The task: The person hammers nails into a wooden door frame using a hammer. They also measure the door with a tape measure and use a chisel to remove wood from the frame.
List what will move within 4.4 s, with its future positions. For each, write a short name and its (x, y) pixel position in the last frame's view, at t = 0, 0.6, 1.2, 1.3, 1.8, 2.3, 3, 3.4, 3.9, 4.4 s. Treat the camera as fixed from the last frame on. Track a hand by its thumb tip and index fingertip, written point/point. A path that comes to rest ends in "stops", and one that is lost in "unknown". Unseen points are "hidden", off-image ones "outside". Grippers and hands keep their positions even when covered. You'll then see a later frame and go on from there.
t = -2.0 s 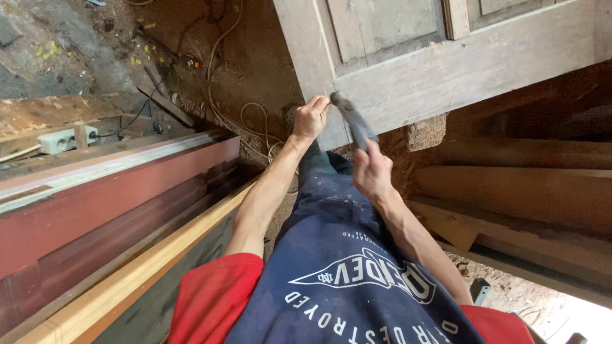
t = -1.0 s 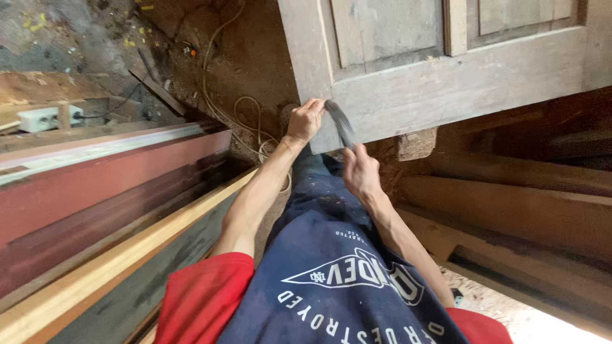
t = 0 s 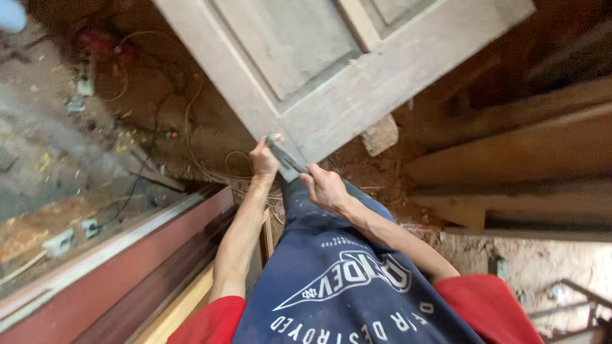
claw hammer with black handle: (295, 165) (300, 161) (302, 160) (300, 160) (322, 131) (332, 126) (332, 126) (331, 125) (334, 156) (320, 170)
left hand: (274, 139)/(277, 135) (272, 144)/(273, 138) (274, 141)/(274, 137) (275, 142)/(275, 138) (281, 141)/(277, 137) (272, 145)/(268, 136) (271, 144)/(278, 139) (265, 174)/(260, 167) (267, 157)/(264, 154) (267, 157)/(265, 157)
right hand: (303, 176)/(308, 171) (308, 168)/(313, 169) (304, 167)/(306, 169) (303, 167)/(308, 169) (320, 133)/(320, 143) (275, 140)/(274, 136) (282, 145)/(276, 130) (334, 135)/(342, 125) (328, 165)/(335, 158) (319, 176)/(321, 165)

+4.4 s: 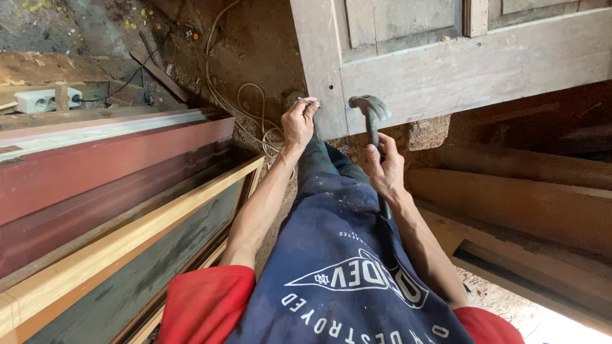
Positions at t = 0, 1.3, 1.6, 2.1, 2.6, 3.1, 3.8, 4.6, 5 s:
claw hammer with black handle: (374, 140) (359, 147) (350, 137) (354, 147) (347, 138) (343, 109) (314, 101) (323, 99) (353, 126)
long metal nail: (308, 101) (323, 106) (324, 109) hidden hidden hidden hidden hidden hidden
left hand: (317, 102)/(314, 100) (322, 107)/(322, 104) (320, 108)/(322, 107) (317, 104)/(321, 97) (319, 108)/(320, 105) (324, 109)/(325, 105) (309, 94)/(322, 99) (320, 108)/(315, 99) (329, 107)/(324, 103)
right hand: (369, 145)/(375, 135) (359, 157)/(357, 147) (355, 149)/(354, 147) (352, 155)/(353, 145) (349, 149)/(351, 137) (327, 121)/(344, 119) (317, 110)/(324, 104) (318, 106)/(328, 104) (346, 129)/(351, 127)

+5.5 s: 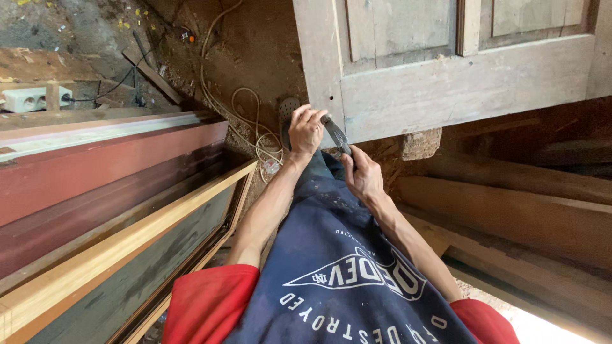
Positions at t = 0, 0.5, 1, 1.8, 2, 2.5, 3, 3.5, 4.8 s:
claw hammer with black handle: (344, 146) (343, 148) (363, 147) (370, 147) (370, 145) (373, 144) (495, 102) (468, 107) (531, 107)
long metal nail: hidden hidden hidden (310, 97) (284, 98) (281, 104) (279, 109) hidden hidden
left hand: (316, 120)/(323, 112) (317, 125)/(323, 116) (327, 121)/(323, 116) (297, 91)/(302, 89) (286, 93)/(293, 98) (307, 108)/(311, 114) (285, 103)/(285, 96) (409, 64)/(409, 60) (481, 67)/(486, 62)
right hand: (347, 157)/(348, 148) (346, 161)/(347, 151) (359, 152)/(358, 150) (369, 152)/(370, 151) (369, 151)/(371, 151) (373, 150)/(373, 149) (492, 106)/(484, 101) (463, 116)/(460, 113) (529, 112)/(525, 103)

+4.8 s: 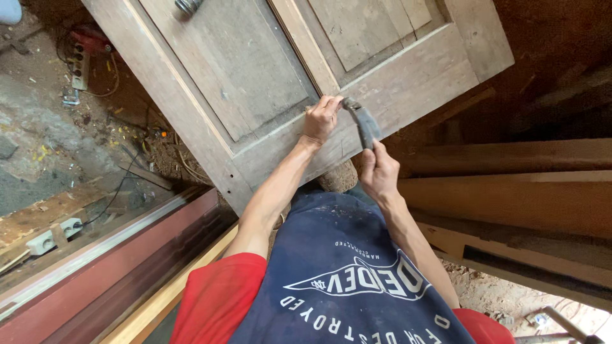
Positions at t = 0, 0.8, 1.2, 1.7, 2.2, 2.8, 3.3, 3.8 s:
claw hammer with black handle: (367, 140) (356, 137) (360, 140) (370, 136) (372, 124) (362, 127) stops
right hand: (366, 147)/(366, 136) (359, 146)/(360, 138) (359, 146)/(359, 140) (370, 142)/(369, 140) (372, 124)/(365, 132) (387, 119)/(384, 124) (367, 103)/(361, 102) (365, 107)/(364, 104)

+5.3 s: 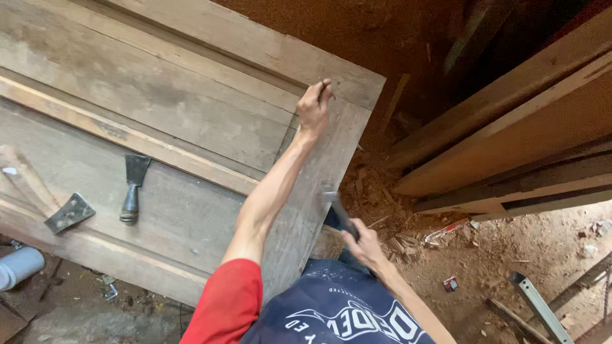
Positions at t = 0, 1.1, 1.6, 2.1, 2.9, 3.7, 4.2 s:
claw hammer with black handle: (345, 221) (368, 122) (368, 108) (383, 105) (357, 130) (377, 125) (380, 103)
left hand: (329, 86)/(328, 79) (337, 80)/(342, 73) (339, 78)/(342, 72) (341, 79)/(341, 75) (342, 81)/(344, 74) (348, 80)/(346, 74) (343, 77)/(342, 72)
right hand: (345, 233)/(346, 227) (363, 125)/(359, 113) (365, 112)/(367, 96) (371, 116)/(380, 97) (357, 130)/(357, 123) (376, 126)/(373, 120) (377, 102)/(383, 94)

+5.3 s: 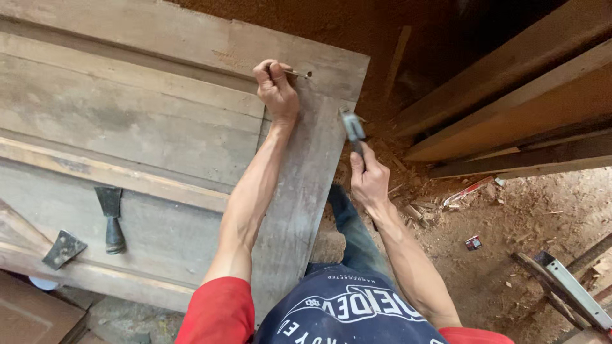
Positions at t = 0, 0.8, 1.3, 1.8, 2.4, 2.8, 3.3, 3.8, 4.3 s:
claw hammer with black handle: (358, 149) (377, 112) (392, 107) (368, 133) (355, 96) (355, 118) (350, 173) (360, 120) (387, 219)
long metal nail: (290, 73) (287, 72) (291, 74) (291, 73) (294, 72) (293, 82) (301, 78) (308, 86) (326, 55)
left hand: (276, 65)/(278, 64) (275, 61)/(278, 62) (277, 60)/(280, 64) (274, 57)/(279, 62) (275, 53)/(279, 59) (273, 63)/(279, 68) (286, 61)/(285, 62) (299, 71)/(294, 67) (331, 54)/(325, 46)
right hand: (353, 155)/(358, 142) (375, 118)/(375, 105) (385, 122)/(382, 109) (367, 138)/(367, 125) (353, 103)/(353, 97) (352, 121)/(356, 111) (349, 176)/(347, 165) (359, 121)/(356, 125) (388, 216)/(381, 218)

